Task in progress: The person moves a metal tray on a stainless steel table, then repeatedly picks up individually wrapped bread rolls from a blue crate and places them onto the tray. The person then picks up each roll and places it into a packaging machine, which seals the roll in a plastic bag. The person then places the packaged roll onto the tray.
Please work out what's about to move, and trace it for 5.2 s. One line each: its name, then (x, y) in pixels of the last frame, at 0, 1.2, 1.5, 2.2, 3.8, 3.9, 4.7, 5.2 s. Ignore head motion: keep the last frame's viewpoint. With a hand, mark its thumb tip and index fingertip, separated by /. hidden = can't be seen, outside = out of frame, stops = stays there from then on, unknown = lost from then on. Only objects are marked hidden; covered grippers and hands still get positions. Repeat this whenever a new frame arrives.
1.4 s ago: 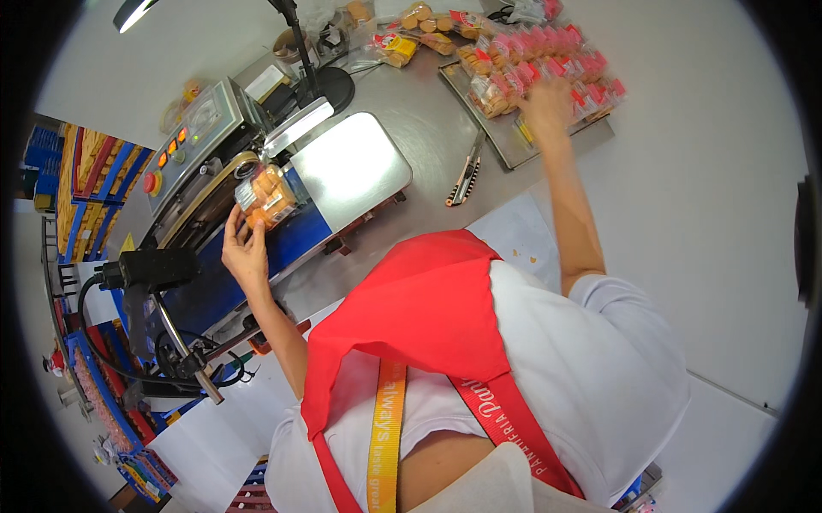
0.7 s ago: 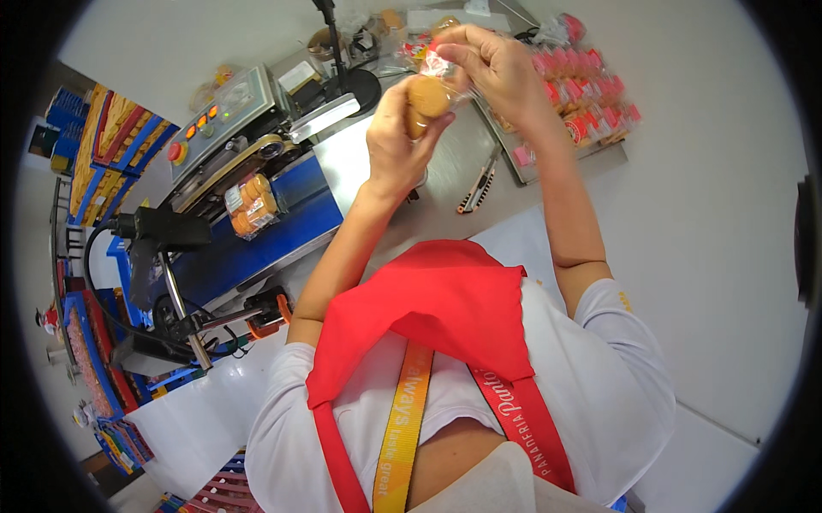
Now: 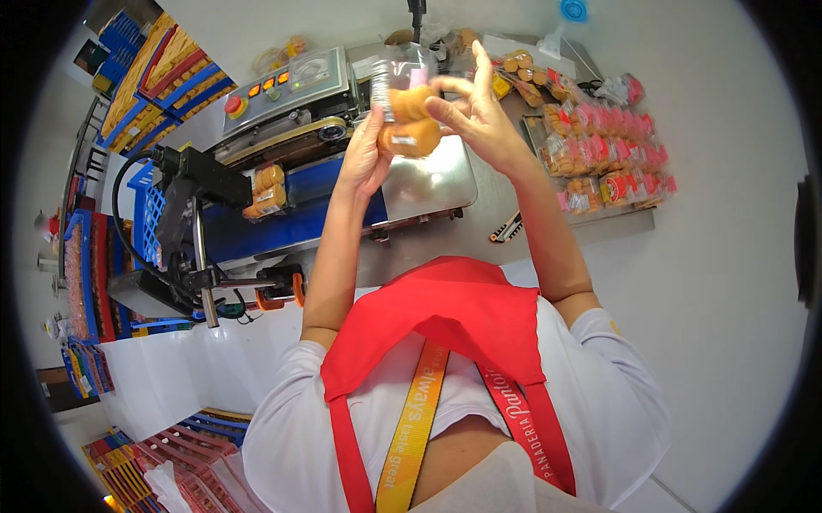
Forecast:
clear bag of round biscuits: (408, 109) (620, 127) (600, 113) (433, 107) (397, 165) (398, 161) (392, 155) (364, 161)
left hand: (376, 105)/(400, 98) (624, 141)/(597, 102) (595, 118)/(577, 110) (412, 105)/(390, 74) (378, 130)/(367, 125) (378, 126)/(366, 121) (365, 138)/(367, 126) (337, 183)/(323, 155)
right hand: (433, 101)/(472, 51) (628, 159)/(623, 157) (618, 147)/(611, 147) (442, 119)/(478, 57) (425, 123)/(437, 111) (422, 119)/(436, 108) (372, 135)/(382, 128) (471, 132)/(474, 127)

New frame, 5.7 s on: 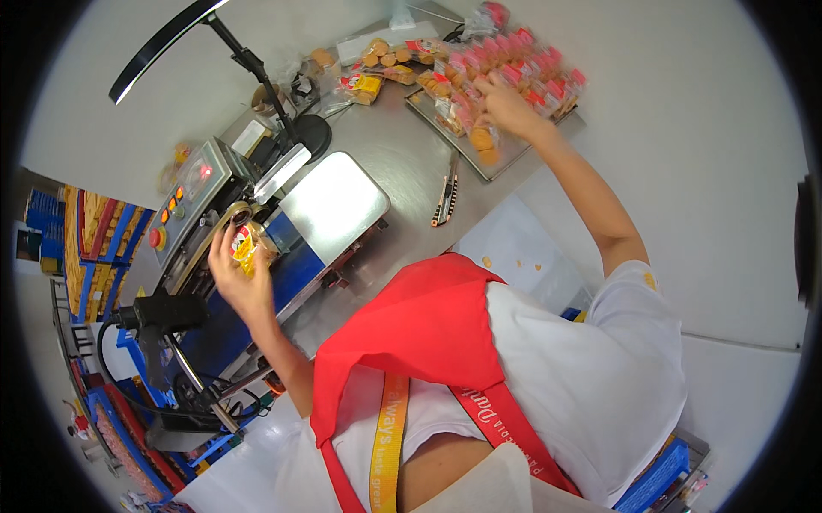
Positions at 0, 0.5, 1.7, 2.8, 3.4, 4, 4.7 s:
clear bag of round biscuits: (250, 248) (215, 308) stops
clear bag of round biscuits: (484, 135) (344, 142) (509, 60) (300, 125) (293, 177) (294, 185) (295, 214)
left hand: (266, 247)/(239, 225) (325, 140)/(347, 134) (526, 84)/(489, 41) (282, 124)/(278, 104) (294, 174)/(281, 171) (284, 175)/(286, 171) (285, 194)/(271, 184)
right hand: (478, 120)/(480, 113) (359, 105)/(333, 56) (531, 86)/(516, 83) (309, 87)/(322, 36) (325, 149)/(328, 145) (315, 144)/(318, 148) (321, 160)/(324, 146)

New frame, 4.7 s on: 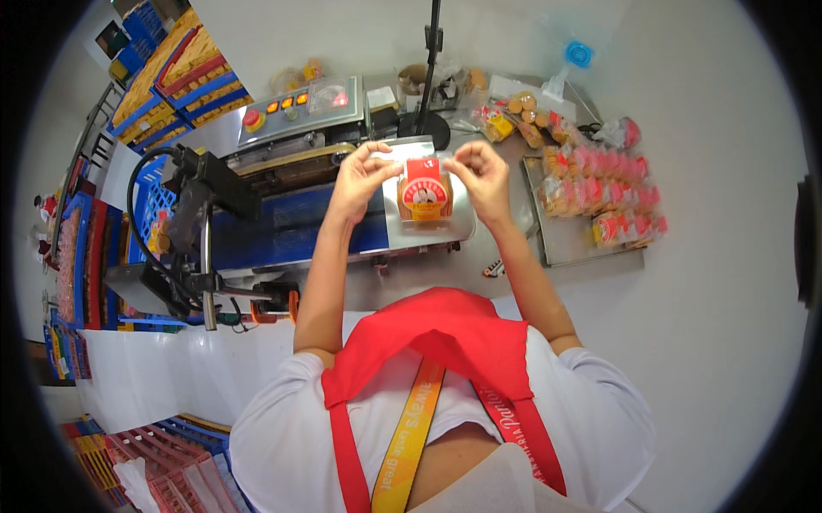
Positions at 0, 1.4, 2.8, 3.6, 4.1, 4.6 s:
clear bag of round biscuits: (424, 192) (386, 190) (301, 225) stops
clear bag of round biscuits: (555, 196) (555, 196) (545, 171) (608, 159) (593, 160) (542, 141)
left hand: (399, 167)/(391, 151) (371, 196)/(358, 170) (533, 143)/(544, 148) (624, 191)/(602, 125) (607, 166)/(596, 154) (514, 107)/(507, 96)
right hand: (447, 162)/(456, 153) (359, 169)/(375, 160) (586, 146)/(578, 158) (621, 192)/(614, 179) (616, 192)/(612, 189) (553, 117)/(554, 115)

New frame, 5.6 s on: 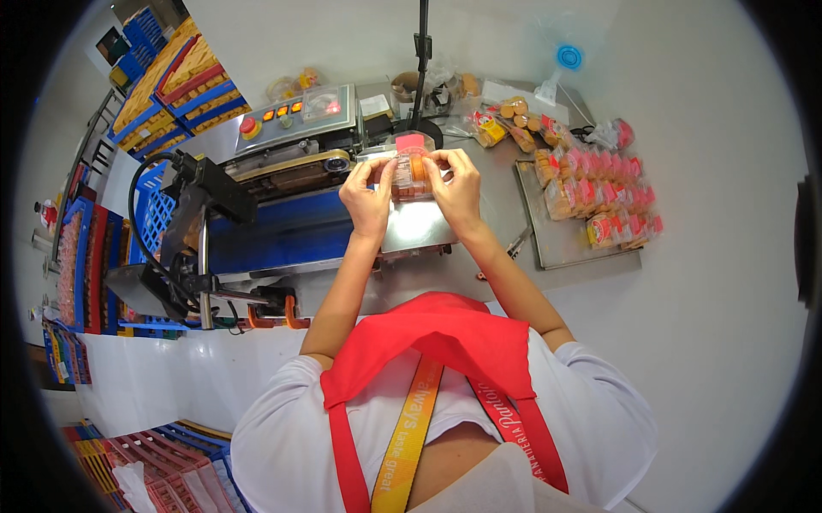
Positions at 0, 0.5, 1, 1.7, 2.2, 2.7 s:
clear bag of round biscuits: (411, 169) (409, 188) (412, 185) (410, 190) (404, 182) (403, 187)
left hand: (392, 163)/(387, 163) (388, 174)/(386, 171) (388, 165)/(389, 164) (389, 163)/(382, 152) (381, 156)/(373, 148) (374, 157)/(376, 155)
right hand: (432, 160)/(433, 159) (429, 160)/(430, 160) (433, 158)/(430, 156) (431, 160)/(433, 156) (418, 153)/(421, 151) (392, 167)/(392, 158)

